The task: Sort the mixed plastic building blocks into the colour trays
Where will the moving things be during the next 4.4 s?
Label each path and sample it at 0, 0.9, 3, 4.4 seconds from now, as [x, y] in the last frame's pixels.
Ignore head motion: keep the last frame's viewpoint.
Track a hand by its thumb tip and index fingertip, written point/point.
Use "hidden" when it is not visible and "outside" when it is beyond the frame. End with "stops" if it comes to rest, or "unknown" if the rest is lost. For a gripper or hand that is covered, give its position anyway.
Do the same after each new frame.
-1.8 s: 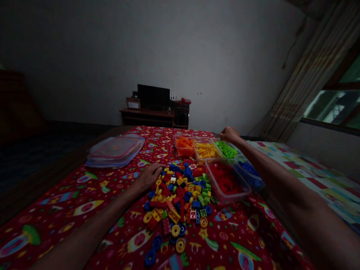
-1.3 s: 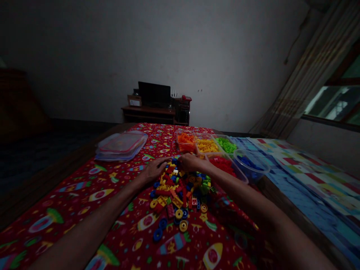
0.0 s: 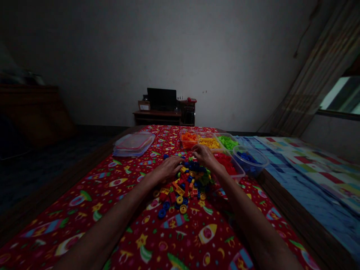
left hand: [182, 165]/[185, 164] [191, 169]/[194, 168] [164, 160]/[168, 158] [169, 163]/[169, 162]
right hand: [194, 153]/[191, 154] [195, 155]/[193, 155] [192, 132]/[193, 134] [187, 161]/[184, 159]

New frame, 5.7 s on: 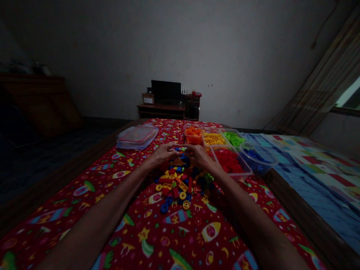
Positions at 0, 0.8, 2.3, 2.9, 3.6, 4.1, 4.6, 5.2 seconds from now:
left hand: [180, 153]/[182, 147] [175, 157]/[178, 155] [178, 146]/[178, 154] [168, 149]/[169, 147] [175, 156]/[177, 154] [174, 156]/[177, 157] [176, 150]/[176, 149] [176, 150]/[174, 149]
right hand: [188, 155]/[182, 152] [188, 133]/[189, 138] [184, 150]/[182, 153] [192, 134]/[191, 140] [191, 151]/[185, 147] [180, 159]/[175, 156] [177, 153]/[172, 145] [178, 153]/[174, 150]

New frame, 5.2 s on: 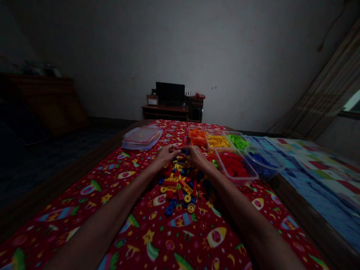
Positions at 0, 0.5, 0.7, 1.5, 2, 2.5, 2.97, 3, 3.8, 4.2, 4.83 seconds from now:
bunch of blue building blocks: [184, 152] [188, 153] [184, 154] [256, 139] hidden hidden hidden hidden hidden hidden hidden
bunch of blue building blocks: hidden hidden hidden hidden hidden hidden hidden hidden [197, 159] [190, 158] [225, 140]
left hand: [181, 152]/[178, 151] [179, 158]/[180, 158] [180, 153]/[179, 156] [180, 153]/[178, 157] [179, 159]/[182, 159] [183, 165]/[186, 165] [175, 162]/[179, 162] [175, 162]/[179, 162] [179, 168]/[178, 168] [186, 160]/[186, 157] [182, 152]/[179, 158]
right hand: [183, 155]/[179, 152] [187, 157]/[185, 155] [184, 158]/[181, 155] [256, 141]/[255, 139] [227, 146]/[222, 148] [211, 164]/[202, 163] [199, 163]/[196, 162] [199, 164]/[195, 163] [198, 166]/[197, 163] [194, 162]/[193, 157] [222, 146]/[219, 138]

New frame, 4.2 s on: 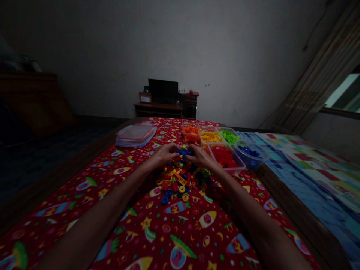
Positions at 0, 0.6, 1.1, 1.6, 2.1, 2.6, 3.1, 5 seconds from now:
bunch of blue building blocks: [183, 153] [216, 135] [249, 135] hidden hidden hidden hidden hidden
left hand: [180, 155]/[180, 152] [175, 147]/[173, 154] [174, 150]/[170, 157] [174, 160]/[176, 160] [165, 163]/[171, 164] [168, 165]/[173, 166] [177, 160]/[179, 161] [182, 156]/[186, 146]
right hand: [187, 157]/[186, 152] [213, 140]/[210, 134] [245, 136]/[244, 133] [193, 156]/[189, 155] [190, 159]/[187, 159] [190, 162]/[186, 164] [184, 162]/[182, 159] [186, 144]/[180, 151]

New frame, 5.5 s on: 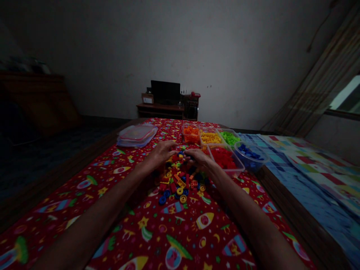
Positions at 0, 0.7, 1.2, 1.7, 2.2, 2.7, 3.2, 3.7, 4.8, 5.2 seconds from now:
bunch of blue building blocks: [209, 148] [245, 139] hidden hidden hidden hidden hidden hidden hidden hidden
left hand: [177, 152]/[179, 148] [216, 215]/[225, 206] [195, 186]/[205, 184] [171, 199]/[184, 192] [163, 158]/[165, 157] [160, 167]/[160, 165] [160, 159]/[161, 155] [166, 155]/[168, 151] [154, 171]/[155, 171] [148, 163]/[147, 164]

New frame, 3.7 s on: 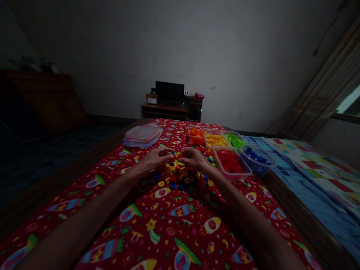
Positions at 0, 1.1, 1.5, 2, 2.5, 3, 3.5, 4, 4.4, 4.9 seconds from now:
left hand: [174, 157]/[175, 152] [161, 172]/[162, 171] [155, 164]/[154, 165] [161, 165]/[160, 164] [164, 162]/[163, 163] [177, 162]/[177, 156] [182, 160]/[181, 152] [162, 175]/[165, 175] [166, 172]/[168, 170] [169, 180]/[171, 180]
right hand: [179, 161]/[180, 160] [208, 149]/[208, 152] [188, 169]/[189, 167] [189, 171]/[189, 166] [189, 157]/[183, 152] [181, 164]/[176, 162] [182, 165]/[178, 161] [230, 148]/[230, 146] [207, 152]/[206, 154] [178, 178]/[177, 176]

